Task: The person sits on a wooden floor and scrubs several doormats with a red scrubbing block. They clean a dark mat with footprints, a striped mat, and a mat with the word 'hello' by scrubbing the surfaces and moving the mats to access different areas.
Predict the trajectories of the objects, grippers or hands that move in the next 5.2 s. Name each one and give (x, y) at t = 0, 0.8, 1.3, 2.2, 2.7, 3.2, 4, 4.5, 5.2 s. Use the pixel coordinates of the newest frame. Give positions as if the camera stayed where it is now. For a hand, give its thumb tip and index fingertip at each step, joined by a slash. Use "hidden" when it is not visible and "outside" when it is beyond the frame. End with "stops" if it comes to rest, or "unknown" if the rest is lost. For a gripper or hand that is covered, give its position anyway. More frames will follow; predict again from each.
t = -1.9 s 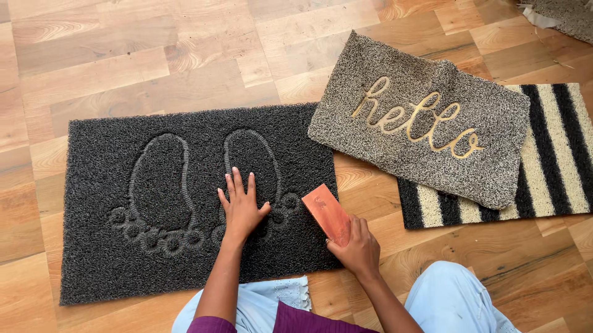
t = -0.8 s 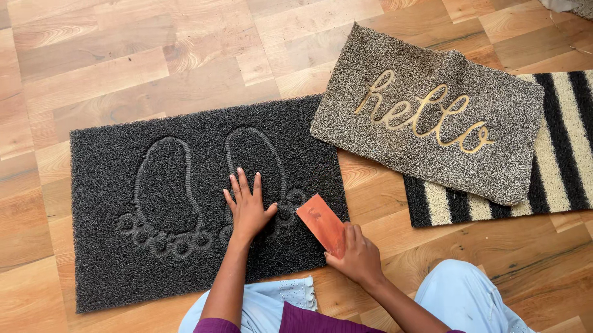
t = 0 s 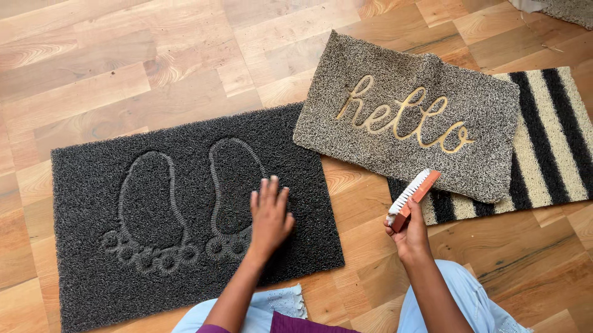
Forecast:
red scrubbing brush: (412, 199) (406, 185) (406, 168) (424, 210) (474, 198) (383, 192) (371, 159) (325, 184) (358, 151)
dark footprint doormat: (196, 213) (183, 213) (117, 227) (115, 237) stops
gray 'hello' doormat: (408, 117) (408, 117) (408, 117) (330, 127) (322, 145) (335, 145) stops
left hand: (289, 214)/(285, 188) (316, 174)/(311, 152) (270, 171)/(262, 160) (233, 174)/(223, 177) (312, 211)/(294, 179) (355, 209)/(343, 179) (312, 249)/(304, 219) (313, 254)/(307, 223) (311, 249)/(314, 222)
right hand: (413, 200)/(399, 205) (408, 197)/(406, 198) (399, 182)/(408, 180) (419, 227)/(448, 214) (453, 211)/(489, 218) (377, 217)/(405, 192) (367, 180)/(391, 158) (329, 209)/(345, 181) (359, 174)/(382, 153)

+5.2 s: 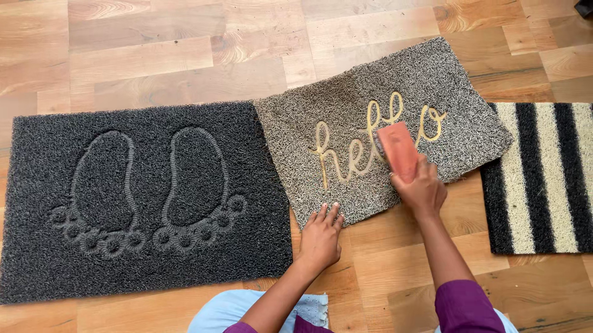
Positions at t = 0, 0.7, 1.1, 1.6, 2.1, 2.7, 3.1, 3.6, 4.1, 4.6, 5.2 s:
red scrubbing brush: (399, 153) (393, 150) (401, 164) (401, 173) (342, 162) (332, 142) (324, 168) (321, 160) (369, 104) (348, 166) (417, 173)
gray 'hello' doormat: (380, 137) (384, 128) (381, 128) (392, 146) (396, 147) (396, 146) (396, 146) (396, 146) (396, 146) (396, 146) (400, 139)
left hand: (334, 241)/(341, 215) (339, 229)/(352, 210) (330, 216)/(346, 204) (361, 266)/(371, 242) (334, 243)/(327, 217) (338, 237)/(333, 229) (342, 236)/(334, 229) (340, 235)/(335, 225) (339, 236)/(334, 227) (340, 237)/(333, 226) (335, 221)/(330, 195)
right hand: (395, 176)/(424, 158) (393, 175)/(416, 147) (397, 189)/(422, 168) (396, 196)/(420, 175) (346, 183)/(363, 155) (332, 165)/(353, 140) (325, 191)/(347, 165) (327, 179)/(345, 154) (365, 130)/(393, 112) (353, 189)/(369, 157) (398, 188)/(432, 187)

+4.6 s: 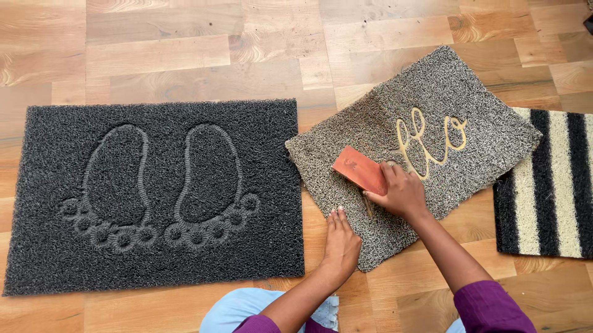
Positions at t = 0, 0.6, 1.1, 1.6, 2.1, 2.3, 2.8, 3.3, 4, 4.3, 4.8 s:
red scrubbing brush: (361, 171) (430, 181) (359, 94) (451, 178) (382, 210) (446, 199) (393, 201) (364, 210) (377, 215) (436, 212) (395, 190)
dark footprint doormat: (162, 192) (162, 192) (174, 185) (326, 180) (360, 200) stops
gray 'hello' doormat: (410, 154) (417, 146) (371, 26) stops
left hand: (350, 243)/(344, 232) (347, 226)/(343, 201) (322, 211)/(295, 179) (439, 229)/(440, 209) (339, 254)/(334, 211) (349, 256)/(342, 212) (355, 260)/(353, 217) (354, 264)/(355, 229) (331, 225)/(326, 198) (324, 229)/(312, 185) (318, 230)/(306, 184)
right hand: (366, 195)/(383, 163) (411, 195)/(445, 196) (359, 108)/(369, 101) (447, 189)/(460, 184) (382, 234)/(405, 216) (429, 212)/(459, 215) (388, 222)/(414, 208) (358, 231)/(384, 210) (371, 233)/(399, 215) (415, 220)/(448, 228) (381, 205)/(412, 199)

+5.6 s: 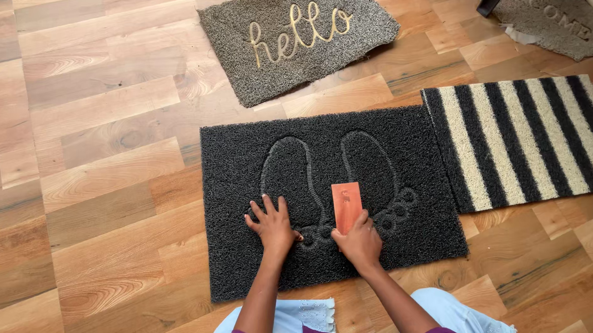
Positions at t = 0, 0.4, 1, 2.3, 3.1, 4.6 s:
red scrubbing brush: (347, 209) (319, 212) (315, 202) (310, 195) (346, 176) (384, 178)
left hand: (299, 238)/(279, 197) (296, 229)/(283, 198) (295, 227)/(275, 199) (286, 226)/(277, 200) (269, 221)/(254, 192) (271, 213)/(256, 185)
right hand: (334, 229)/(366, 212) (327, 236)/(340, 200) (321, 227)/(332, 192) (313, 219)/(329, 185) (338, 199)/(362, 171) (371, 196)/(404, 177)

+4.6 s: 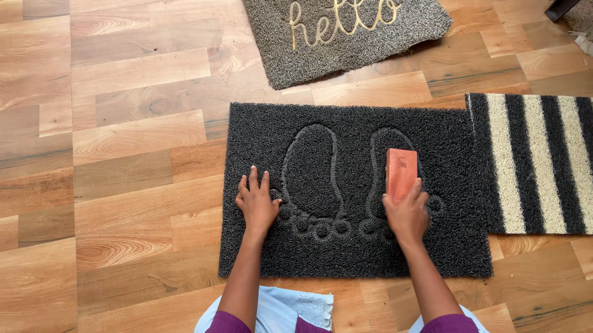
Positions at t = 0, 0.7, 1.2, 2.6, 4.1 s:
red scrubbing brush: (401, 178) (403, 213) (403, 188) (410, 175) (339, 189)
left hand: (279, 203)/(266, 174) (276, 202)/(265, 174) (330, 226)/(317, 189) (326, 226)/(314, 185) (322, 224)/(312, 185)
right hand: (385, 195)/(423, 179) (383, 236)/(421, 217) (394, 210)/(427, 191) (394, 196)/(424, 178) (340, 215)/(351, 185)

